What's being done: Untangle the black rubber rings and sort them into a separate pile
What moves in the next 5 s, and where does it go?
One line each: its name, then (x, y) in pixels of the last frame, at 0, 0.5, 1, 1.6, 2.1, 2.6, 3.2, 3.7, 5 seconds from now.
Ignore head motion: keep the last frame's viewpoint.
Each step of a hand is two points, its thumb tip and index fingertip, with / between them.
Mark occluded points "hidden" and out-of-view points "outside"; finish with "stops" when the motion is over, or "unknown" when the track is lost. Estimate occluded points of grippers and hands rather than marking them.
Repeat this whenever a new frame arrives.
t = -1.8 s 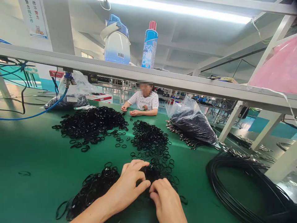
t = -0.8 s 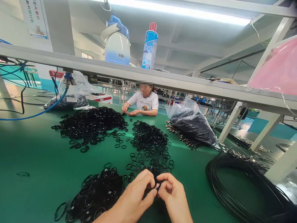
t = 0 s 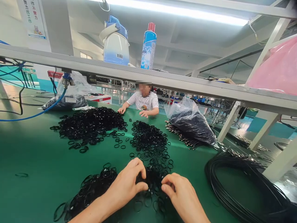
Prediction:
black rubber ring: hidden (129, 179) (142, 179) (148, 179) (144, 179) (146, 180) hidden hidden hidden
left hand: (144, 182)/(144, 179) (125, 181)/(132, 179) (142, 179)/(149, 174) (148, 179)/(149, 186) (142, 176)/(145, 184) (144, 180)/(150, 185) (140, 176)/(151, 169) (139, 166)/(146, 167) (131, 160)/(137, 162)
right hand: (167, 186)/(163, 187) (154, 189)/(149, 179) (159, 176)/(157, 176) (157, 179)/(157, 179) (168, 174)/(167, 177) (159, 177)/(156, 180) (158, 183)/(150, 186) (158, 186)/(150, 189) (133, 205)/(121, 197)

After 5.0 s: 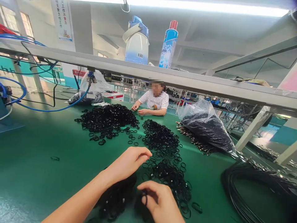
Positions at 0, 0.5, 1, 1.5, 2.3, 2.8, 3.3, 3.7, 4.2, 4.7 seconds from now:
tangled bunch of black rubber rings: (144, 198) (163, 192) (166, 188) (165, 185) (157, 180) (161, 184) (165, 190) (161, 188) (161, 189) (159, 185)
black rubber ring: hidden hidden hidden hidden (179, 190) (180, 191) (171, 198) (177, 195) (177, 194) (181, 192)
left hand: (148, 158)/(153, 160) (165, 201)/(173, 197) (168, 195)/(173, 191) (170, 180)/(173, 187) (165, 180)/(166, 178) (173, 183)/(166, 189) (177, 191)/(176, 189) (175, 191)/(172, 194) (174, 193)/(170, 198) (171, 187)/(167, 192)
right hand: (147, 201)/(137, 191) (166, 193)/(165, 194) (172, 190)/(171, 188) (173, 190)/(171, 185) (177, 190)/(177, 185) (175, 188)/(177, 187) (170, 194)/(167, 187) (176, 191)/(174, 193) (175, 189)/(173, 190) (181, 192)/(177, 193)

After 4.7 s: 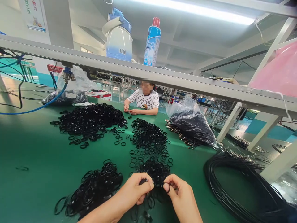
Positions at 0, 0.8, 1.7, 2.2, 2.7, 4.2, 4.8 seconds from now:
tangled bunch of black rubber rings: (144, 183) (149, 193) (152, 191) (154, 185) (155, 183) (154, 187) (153, 186)
left hand: (156, 184)/(152, 189) (155, 182)/(156, 174) (159, 184)/(157, 177) (163, 189)/(156, 192) (163, 188)/(154, 190) (158, 190)/(159, 198) (156, 190)/(156, 196)
right hand: (166, 186)/(162, 188) (166, 185)/(162, 189) (161, 190)/(157, 196) (160, 187)/(157, 187) (158, 188)/(158, 187) (161, 189)/(159, 191) (161, 190)/(157, 193)

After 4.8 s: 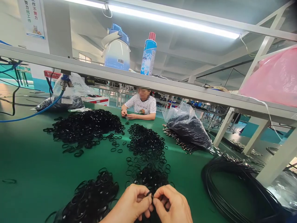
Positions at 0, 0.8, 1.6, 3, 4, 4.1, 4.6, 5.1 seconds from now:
tangled bunch of black rubber rings: hidden hidden hidden (100, 178) (153, 187) (153, 187) (151, 189) (154, 197)
left hand: (154, 200)/(153, 207) (153, 202)/(154, 214) (143, 190)/(146, 186) (104, 179)/(107, 181) (160, 186)/(158, 184) (159, 184)/(155, 192) (160, 187)/(155, 196) (161, 195)/(158, 204)
right hand: (159, 200)/(155, 203) (157, 200)/(154, 207) (167, 190)/(166, 199) unknown

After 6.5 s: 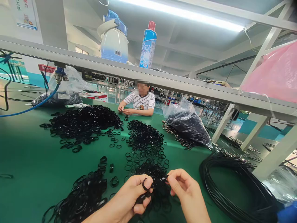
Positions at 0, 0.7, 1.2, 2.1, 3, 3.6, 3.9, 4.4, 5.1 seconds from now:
left hand: (155, 177)/(152, 191) (158, 184)/(158, 190) (156, 188)/(152, 192) (155, 187)/(153, 191) (159, 186)/(153, 196) (158, 186)/(157, 195) (157, 186)/(153, 198) (152, 189)/(148, 199) (154, 188)/(156, 188)
right hand: (167, 176)/(168, 184) (159, 185)/(158, 189) (179, 169)/(177, 175) (179, 170)/(177, 173) (156, 190)/(155, 195) (158, 187)/(159, 184) (156, 190)/(158, 186) (155, 191)/(156, 188) (160, 186)/(167, 188)

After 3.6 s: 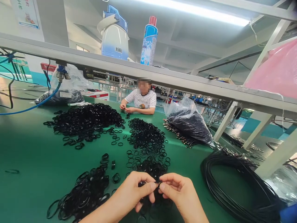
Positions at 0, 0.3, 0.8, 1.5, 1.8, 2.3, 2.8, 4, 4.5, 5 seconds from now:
tangled bunch of black rubber rings: (148, 183) (144, 184) (148, 187) (147, 187) (145, 186) (139, 188) (143, 183) (143, 181) (145, 184) (147, 181)
left hand: (159, 182)/(158, 192) (158, 183)/(154, 194) (153, 186)/(149, 195) (155, 184)/(157, 185) (155, 184)/(156, 192) (148, 164)/(152, 180) (153, 172)/(152, 179) (158, 177)/(155, 187) (153, 180)/(149, 186) (153, 174)/(149, 183)
right hand: (159, 184)/(160, 181) (157, 186)/(159, 183) (156, 188)/(157, 185) (161, 183)/(168, 185) (163, 186)/(165, 188) (168, 179)/(164, 181) (164, 178)/(162, 179) (161, 180)/(159, 176) (166, 180)/(166, 182) (165, 179)/(163, 179)

